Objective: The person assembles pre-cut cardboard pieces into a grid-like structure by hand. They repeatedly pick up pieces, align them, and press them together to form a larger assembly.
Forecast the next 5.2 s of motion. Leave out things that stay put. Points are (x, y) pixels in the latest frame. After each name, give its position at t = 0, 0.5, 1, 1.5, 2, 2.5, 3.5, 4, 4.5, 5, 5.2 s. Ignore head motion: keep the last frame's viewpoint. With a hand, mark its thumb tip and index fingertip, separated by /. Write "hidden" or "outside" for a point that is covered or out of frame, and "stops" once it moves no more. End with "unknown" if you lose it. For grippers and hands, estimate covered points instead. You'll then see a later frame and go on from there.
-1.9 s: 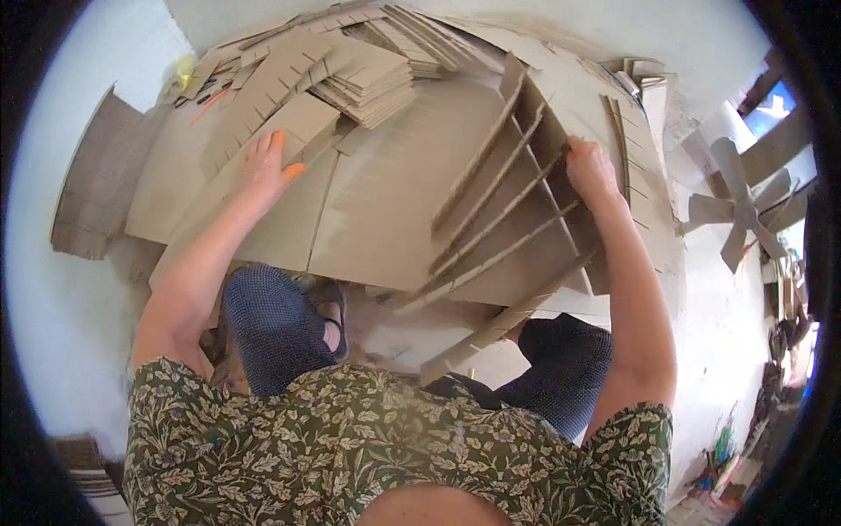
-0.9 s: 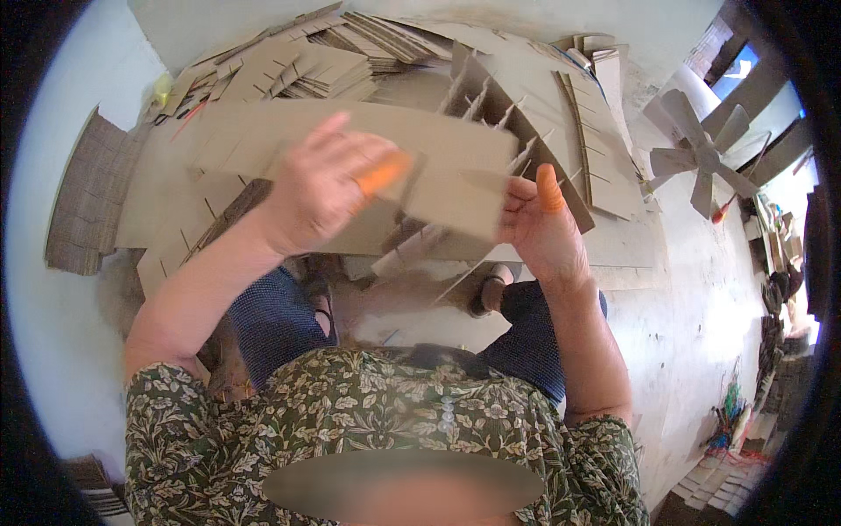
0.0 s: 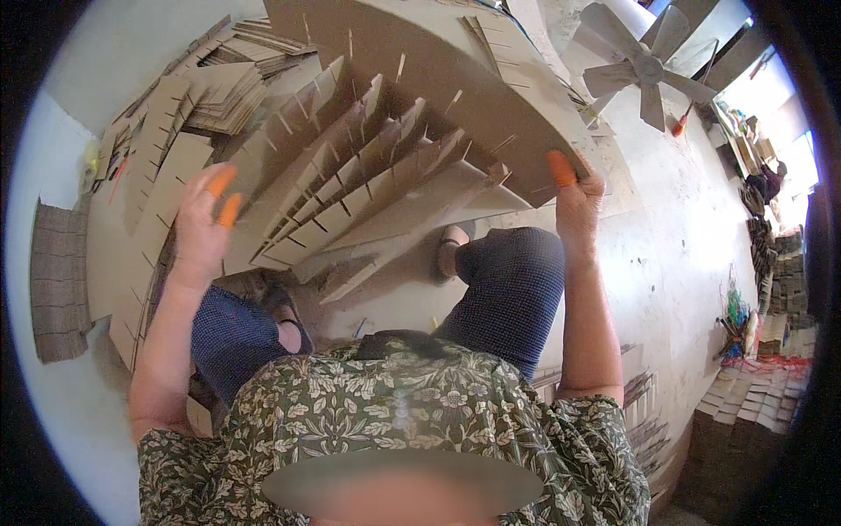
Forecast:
cardboard grid assembly: (374, 178) (373, 179) (363, 160) (363, 165) (368, 162) (362, 140) (328, 143) (343, 167) (343, 167) (332, 154) (332, 154)
slotted cardboard strip: (440, 79) (447, 95) (447, 93) (453, 93) (460, 97) (461, 81) (426, 76) (431, 93) (436, 97) stops
left hand: (232, 196)/(231, 170) (308, 169)/(304, 156) (416, 221)/(405, 201) (395, 236)/(394, 233) (405, 248)/(399, 250) (386, 198)/(376, 198) (450, 167)/(442, 150) (354, 19)/(367, 9) (359, 21)/(371, 9) (447, 159)/(422, 144) (415, 153)/(399, 144)
right hand: (552, 155)/(546, 148) (566, 175)/(559, 165) (560, 165)/(554, 157) (562, 184)/(557, 173) (559, 195)/(560, 185) (540, 170)/(540, 158) (524, 179)/(525, 166) (537, 188)/(538, 178) (536, 192)/(535, 180) (529, 187)/(531, 176) (528, 188)/(528, 177)

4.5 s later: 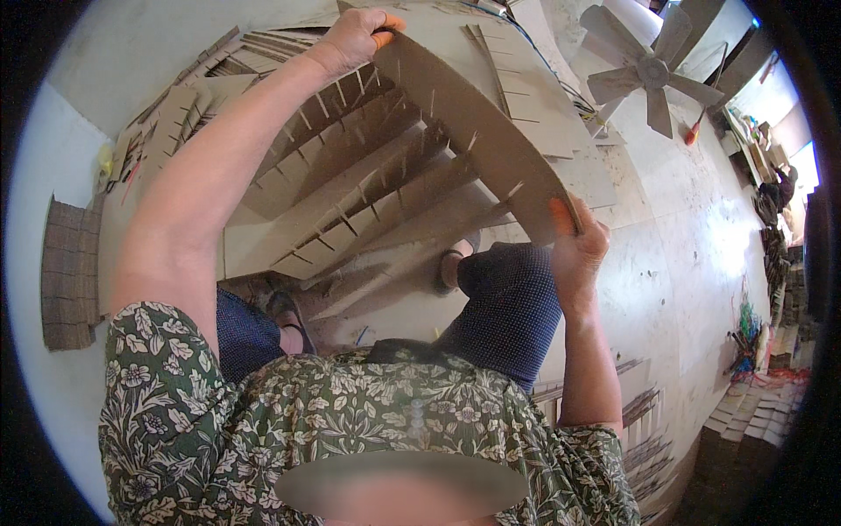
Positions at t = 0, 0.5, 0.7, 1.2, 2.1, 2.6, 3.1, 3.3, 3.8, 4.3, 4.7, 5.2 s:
cardboard grid assembly: (374, 178) (367, 164) (365, 164) (372, 168) (376, 169) (369, 172) (369, 172) (369, 172) (369, 172) (373, 175) (374, 177) (391, 183)
slotted cardboard strip: (467, 116) (471, 113) (467, 110) (448, 99) (448, 110) (434, 102) (436, 105) (433, 108) (440, 112) (437, 119) (430, 111) (439, 120)
left hand: (388, 36)/(399, 25) (475, 172)/(452, 158) (444, 165)/(429, 156) (477, 198)/(463, 182) (471, 202)/(470, 189) (370, 119)/(361, 103) (344, 55)/(343, 34) (341, 22)/(353, 7) (398, 82)/(388, 74) (437, 163)/(432, 155) (366, 103)/(352, 86) (372, 117)/(363, 116)
right hand: (557, 204)/(555, 193) (550, 200)/(552, 189) (549, 200)/(549, 190) (525, 174)/(525, 163) (533, 200)/(535, 190) (532, 194)/(525, 150) (541, 195)/(524, 151) (540, 197)/(524, 154) (531, 189)/(513, 147) (515, 193)/(500, 152) (481, 140)/(466, 101) (485, 153)/(462, 127)

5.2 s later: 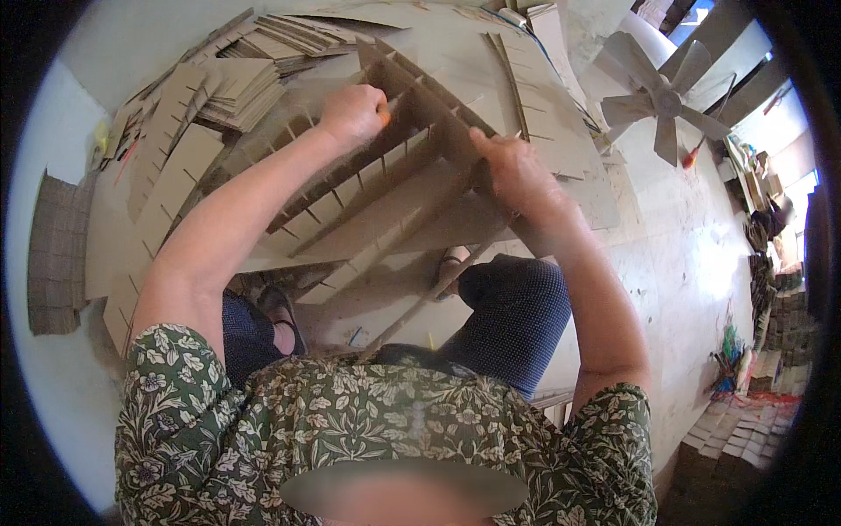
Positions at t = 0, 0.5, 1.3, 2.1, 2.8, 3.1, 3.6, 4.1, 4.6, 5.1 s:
cardboard grid assembly: (401, 184) (384, 171) (419, 156) (419, 158) (419, 158) (419, 158) (419, 158) (419, 158) (420, 156) (421, 167)
slotted cardboard strip: (453, 125) (438, 116) (476, 107) (471, 109) (471, 109) (471, 109) hidden hidden hidden hidden
slotted cardboard strip: (171, 191) (171, 191) (171, 191) (172, 247) (290, 208) (538, 85) (493, 108) (500, 106) (488, 103) (477, 111)
left hand: (383, 115)/(375, 113) (275, 111)/(268, 104) (254, 116)/(235, 97) (241, 185)/(231, 182) (359, 260)/(372, 235) (344, 260)/(342, 238) (335, 251)/(339, 238) (299, 221)/(297, 205) (302, 159)/(289, 140) (299, 173)/(299, 175)
right hand: (495, 162)/(475, 135) (489, 140)/(466, 122) (526, 133)/(509, 111) (472, 163)/(466, 144) (431, 191)/(416, 184) (606, 173)/(603, 164) (569, 188)/(564, 181) (565, 187)/(561, 179) stops

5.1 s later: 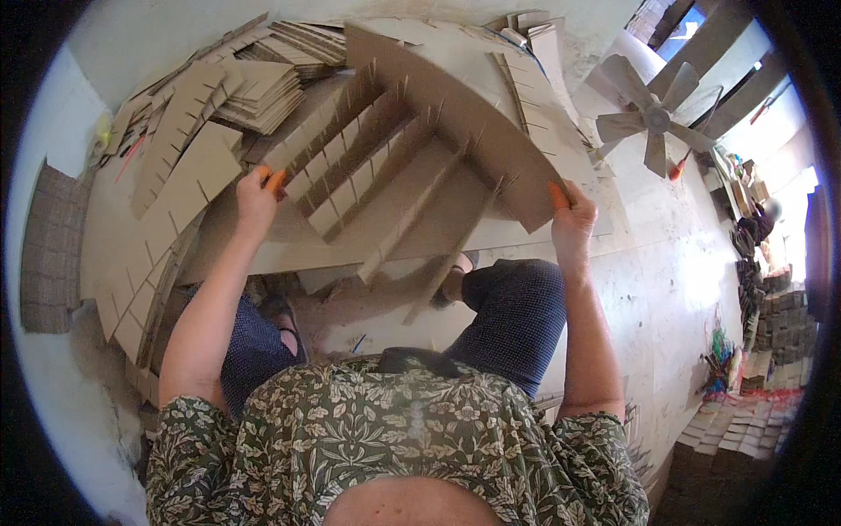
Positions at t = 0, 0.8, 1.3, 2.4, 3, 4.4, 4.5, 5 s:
cardboard grid assembly: (401, 171) (400, 171) (402, 154) (391, 170) stops
slotted cardboard strip: hidden (453, 127) (451, 107) (451, 107) (451, 107) hidden hidden hidden
slotted cardboard strip: (460, 112) (439, 143) (440, 127) (438, 128) (438, 128) hidden hidden hidden
slotted cardboard strip: (177, 204) (177, 204) (177, 204) (211, 182) (305, 201) (446, 103) stops
slotted cardboard strip: hidden hidden hidden (184, 202) (205, 177) stops
left hand: (276, 175)/(276, 178) (249, 200)/(247, 189) (213, 192)/(203, 176) (248, 201)/(248, 186) (337, 261)/(343, 234) (320, 275)/(329, 259) stops
right hand: (549, 185)/(549, 178) (513, 203)/(512, 199) (514, 189)/(519, 185) (355, 179)/(342, 192) (385, 187)/(369, 195) (535, 178)/(532, 173) stops

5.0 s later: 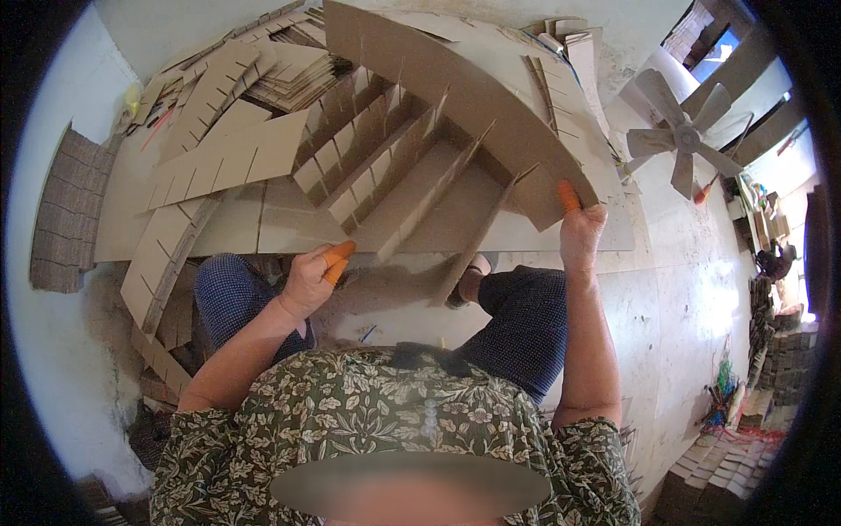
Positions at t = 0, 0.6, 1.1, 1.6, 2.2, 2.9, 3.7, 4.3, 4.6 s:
cardboard grid assembly: (414, 164) (414, 164) (422, 163) (439, 151) (439, 151) (452, 159) (462, 160) (442, 142) (442, 142)
slotted cardboard strip: (473, 103) (482, 101) (477, 105) (469, 121) (472, 134) (474, 137) (476, 141) (461, 134) hidden
slotted cardboard strip: (230, 158) (230, 158) (230, 158) (230, 158) (230, 158) (230, 158) (230, 158) (261, 137) (407, 145)
left hand: (343, 262)/(351, 246) (328, 147)/(342, 120) (369, 62)/(378, 50) (364, 50)/(378, 32) (437, 214)/(440, 185) (411, 213)/(421, 188) (312, 171)/(298, 134) (307, 153)/(322, 127) (417, 260)/(436, 243)
right hand: (559, 185)/(557, 181) (566, 191)/(565, 184) (556, 184)/(555, 180) (545, 197)/(544, 192) (553, 208)/(543, 170) (535, 223)/(544, 200) (553, 218)/(549, 189) (519, 192)/(517, 172) (532, 183)/(515, 175)

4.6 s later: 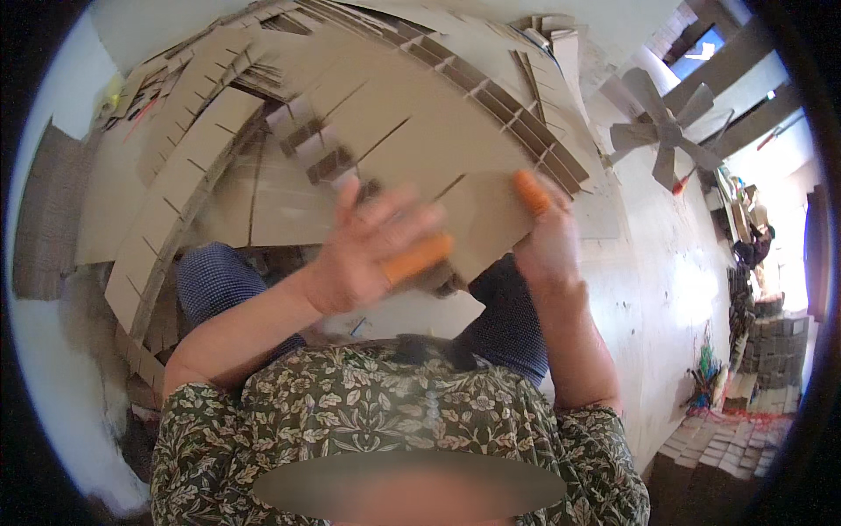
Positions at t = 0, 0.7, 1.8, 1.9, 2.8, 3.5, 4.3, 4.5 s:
cardboard grid assembly: (453, 112) (453, 112) (432, 145) (433, 141) (415, 146) stops
slotted cardboard strip: (401, 138) (487, 114) (458, 147) (462, 138) (441, 126) hidden hidden hidden
slotted cardboard strip: (177, 191) (177, 191) (177, 191) (177, 191) (189, 141) (509, 118) (460, 123) (456, 118)
left hand: (409, 256)/(430, 238) (352, 188)/(357, 168) (330, 174)/(331, 153) (298, 150)/(289, 127) (232, 127)/(228, 113) (340, 179)/(343, 157) stops
right hand: (525, 176)/(507, 168) (564, 208)/(561, 199) (524, 217)/(524, 212) (536, 215)/(536, 211) (527, 188)/(525, 164) (578, 214)/(575, 206) (546, 216)/(544, 205) (550, 214)/(550, 203)

